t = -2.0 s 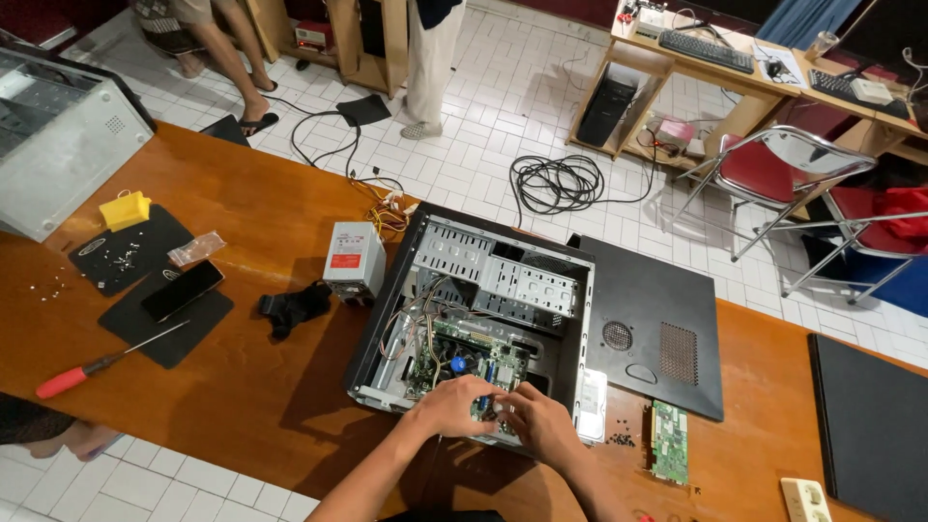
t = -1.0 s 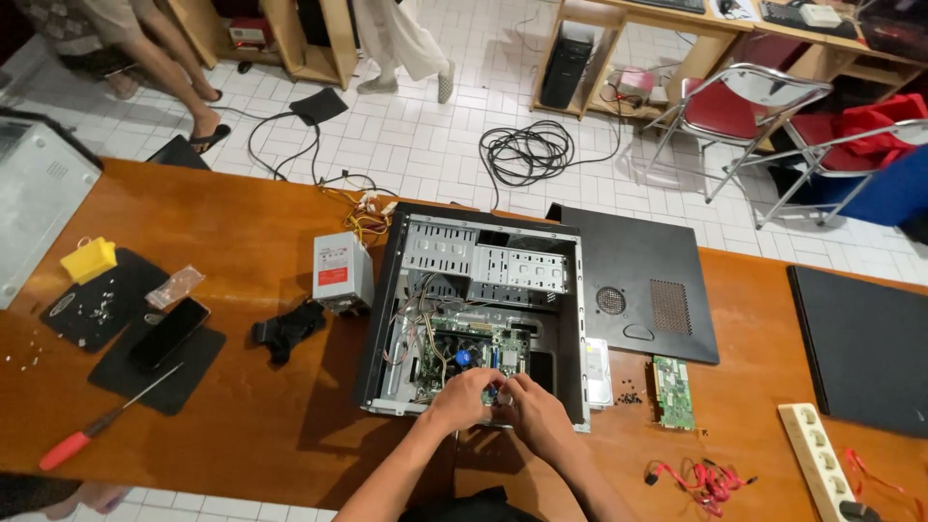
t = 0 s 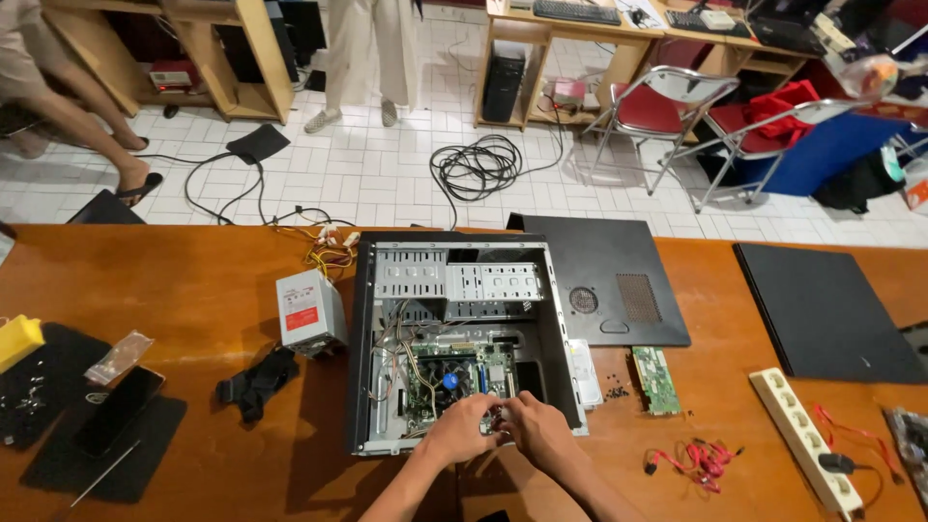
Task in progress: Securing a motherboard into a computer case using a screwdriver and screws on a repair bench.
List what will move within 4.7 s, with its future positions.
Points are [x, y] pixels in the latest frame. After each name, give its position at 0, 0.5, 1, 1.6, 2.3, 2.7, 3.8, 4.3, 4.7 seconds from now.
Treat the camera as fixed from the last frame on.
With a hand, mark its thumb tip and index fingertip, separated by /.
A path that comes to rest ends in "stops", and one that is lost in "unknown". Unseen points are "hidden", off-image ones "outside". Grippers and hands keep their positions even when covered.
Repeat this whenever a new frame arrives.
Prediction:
stars-and-stripes handled screwdriver: [496, 419] [493, 419] [494, 419] [493, 419] [503, 415] [499, 418] [501, 419] [505, 404] [509, 405]
left hand: [509, 433]/[506, 409] [515, 440]/[504, 404] [517, 439]/[495, 416] [519, 438]/[500, 415] [488, 429]/[474, 399] [423, 415]/[418, 406] stops
right hand: [508, 421]/[509, 412] [500, 424]/[501, 409] [500, 434]/[497, 413] [501, 424]/[503, 416] [507, 420]/[504, 400] [504, 427]/[501, 405] [502, 434]/[504, 410] [508, 416]/[506, 393] [516, 419]/[513, 392]

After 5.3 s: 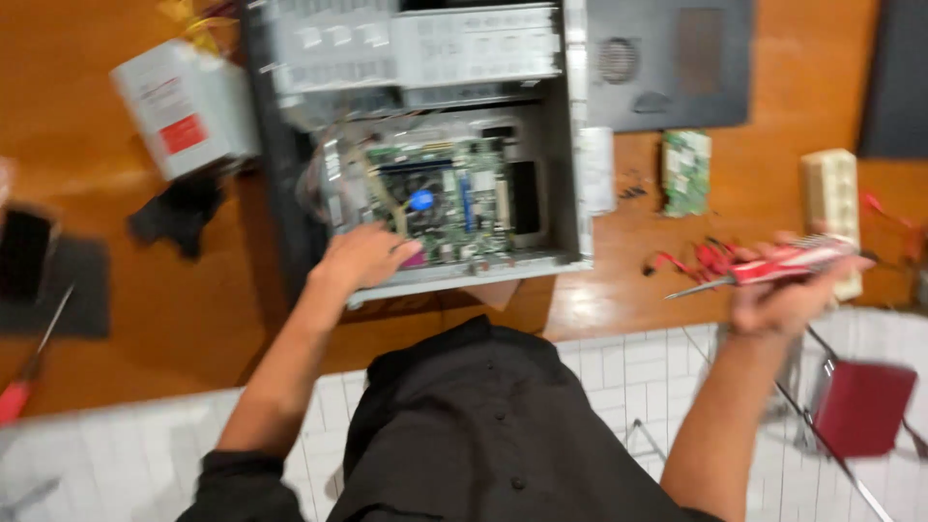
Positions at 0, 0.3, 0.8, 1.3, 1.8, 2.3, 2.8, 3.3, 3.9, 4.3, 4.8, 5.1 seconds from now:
stars-and-stripes handled screwdriver: [768, 268] [697, 294] [664, 230] [653, 215] [650, 208] [644, 207] [645, 208] [608, 255] [480, 326] [529, 306] [503, 267] [487, 264]
small black screw: hidden hidden hidden hidden hidden hidden hidden hidden [447, 321] [419, 294] [392, 268] [385, 266]
left hand: [417, 244]/[407, 253] [400, 244]/[369, 255] [380, 250]/[349, 257] [386, 247]/[355, 259] [388, 248]/[357, 261] [389, 247]/[357, 259] [389, 242]/[366, 249] [485, 269]/[491, 252] [451, 323]/[459, 323] [412, 294]/[421, 291] [386, 274]/[395, 266] [381, 267]/[389, 262]
right hand: [867, 269]/[816, 225] [722, 250]/[712, 254] [654, 210]/[664, 211] [638, 199]/[652, 197] [633, 197]/[648, 197] [624, 196]/[640, 200] [638, 195]/[649, 199] [562, 249]/[577, 246] [447, 337]/[453, 326] [541, 284]/[518, 270] [545, 267]/[530, 239] [518, 267]/[512, 239]

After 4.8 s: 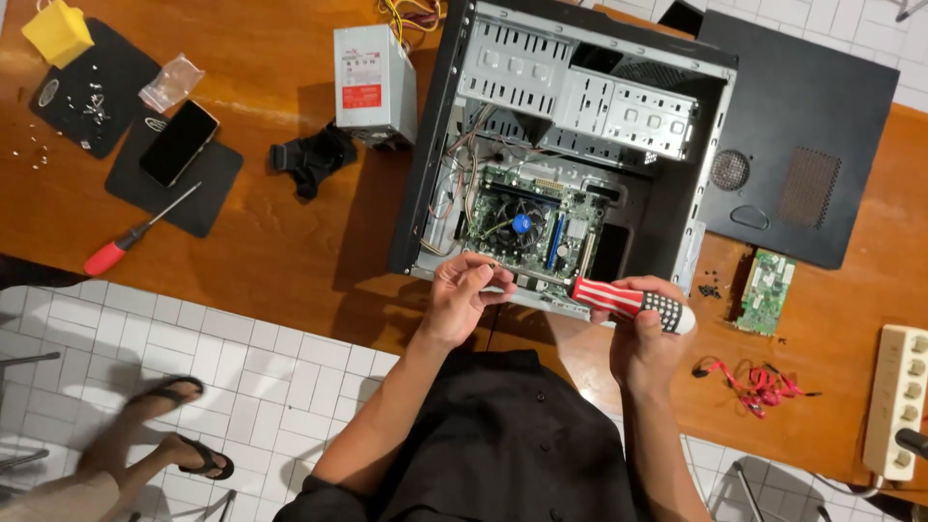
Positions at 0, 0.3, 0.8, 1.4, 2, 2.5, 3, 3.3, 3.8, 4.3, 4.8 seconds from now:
stars-and-stripes handled screwdriver: [606, 296] [592, 289] [576, 286] [565, 284] [554, 270] [552, 258] [551, 251] [564, 233] [559, 232] [497, 242] [491, 241]
small black screw: [494, 265] [489, 261] [479, 256] [473, 253] [469, 232] [472, 220] [471, 209] hidden hidden hidden hidden
left hand: [488, 267]/[497, 265] [486, 260]/[494, 259] [477, 254]/[486, 252] [473, 253]/[481, 249] [467, 234]/[476, 231] [467, 221]/[473, 214] [466, 212]/[473, 204] [477, 208]/[472, 177] [454, 246]/[447, 246] [444, 233]/[441, 245] [447, 238]/[448, 246]
right hand: [653, 307]/[637, 282] [626, 299]/[619, 276] [615, 291]/[603, 275] [587, 297]/[593, 275] [563, 286]/[578, 259] [565, 273]/[577, 247] [564, 265]/[573, 241] [576, 248]/[585, 226] [559, 244]/[570, 212] [499, 255]/[496, 234] [491, 256]/[487, 233]

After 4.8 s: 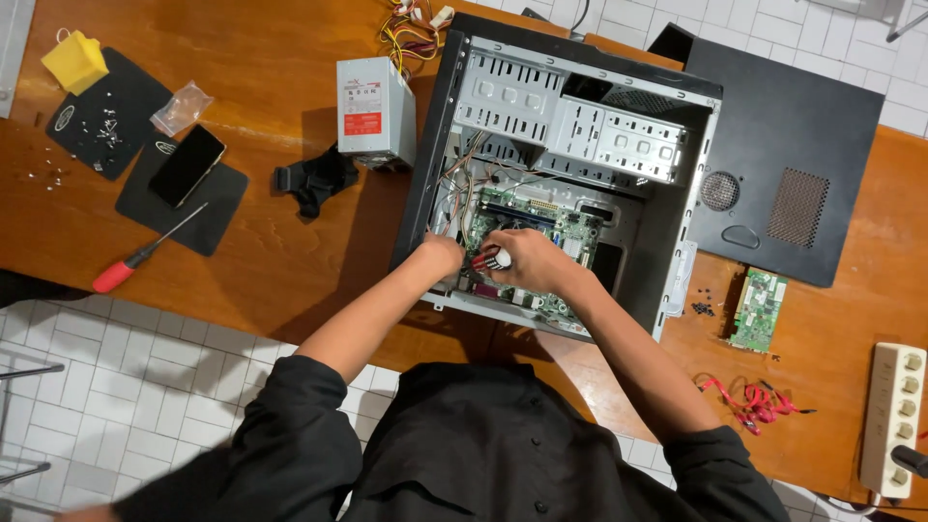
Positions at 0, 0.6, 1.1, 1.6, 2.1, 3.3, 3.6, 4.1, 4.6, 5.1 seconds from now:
stars-and-stripes handled screwdriver: [487, 260] [483, 260] [481, 256] [467, 260] [460, 266] [455, 263] stops
left hand: [447, 254]/[448, 262] [452, 245]/[452, 261] [467, 267]/[467, 259] [472, 277]/[473, 250] [473, 284]/[474, 254] [464, 287]/[467, 233] [472, 295]/[464, 225] [473, 294]/[469, 231] [463, 287]/[469, 231] [463, 286]/[469, 234]
right hand: [487, 274]/[484, 252] [482, 276]/[483, 252] [468, 266]/[486, 247] [471, 274]/[476, 252] [459, 275]/[476, 263] [463, 270]/[471, 259] [464, 272]/[479, 270] [459, 272]/[464, 274] [464, 274]/[463, 270] [466, 276]/[458, 271]

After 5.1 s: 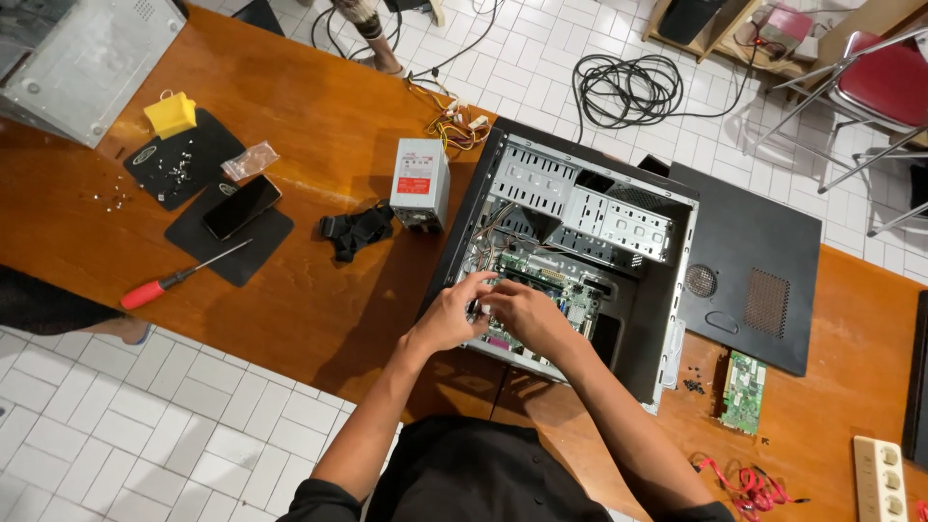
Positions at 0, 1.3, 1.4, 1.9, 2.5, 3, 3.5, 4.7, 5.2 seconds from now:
left hand: [486, 321]/[497, 276] [497, 326]/[495, 272] [499, 323]/[495, 273] [473, 326]/[489, 265] [464, 301]/[473, 271] [463, 301]/[476, 279] [464, 301]/[476, 283] [459, 299]/[472, 283] [458, 297]/[469, 281]

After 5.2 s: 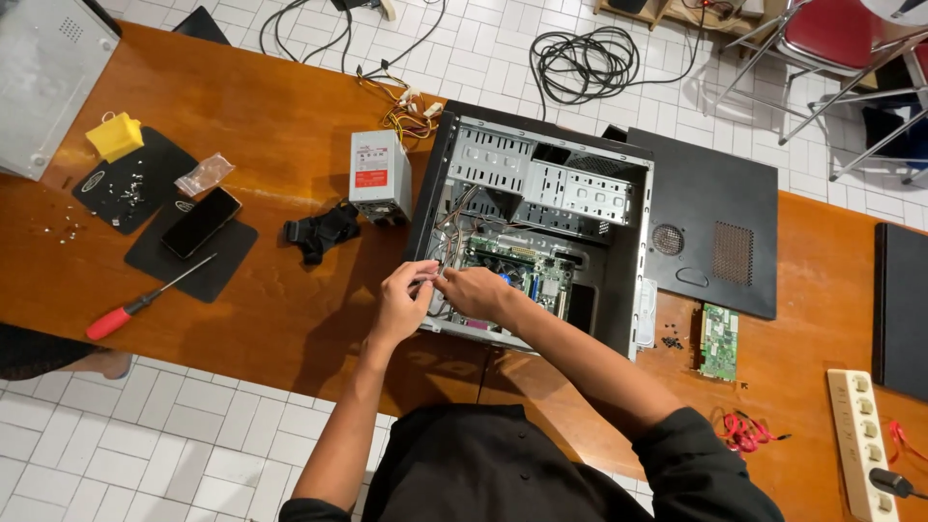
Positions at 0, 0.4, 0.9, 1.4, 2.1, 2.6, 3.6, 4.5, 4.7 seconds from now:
stars-and-stripes handled screwdriver: [439, 283] [441, 282] [440, 278] [440, 278] [440, 278] [440, 278] [440, 279] [731, 380] [755, 433]
left hand: [427, 284]/[436, 266] [428, 281]/[435, 266] [426, 281]/[435, 265] [426, 280]/[434, 264] [424, 280]/[432, 263] [425, 279]/[432, 264] [426, 280]/[434, 263] [541, 291]/[541, 288] [601, 309]/[603, 308]
right hand: [447, 293]/[443, 284] [451, 303]/[450, 290] [447, 295]/[450, 287] [446, 296]/[447, 286] [451, 301]/[450, 286] [451, 301]/[452, 288] [451, 306]/[441, 283] [717, 383]/[730, 374] [743, 446]/[746, 419]

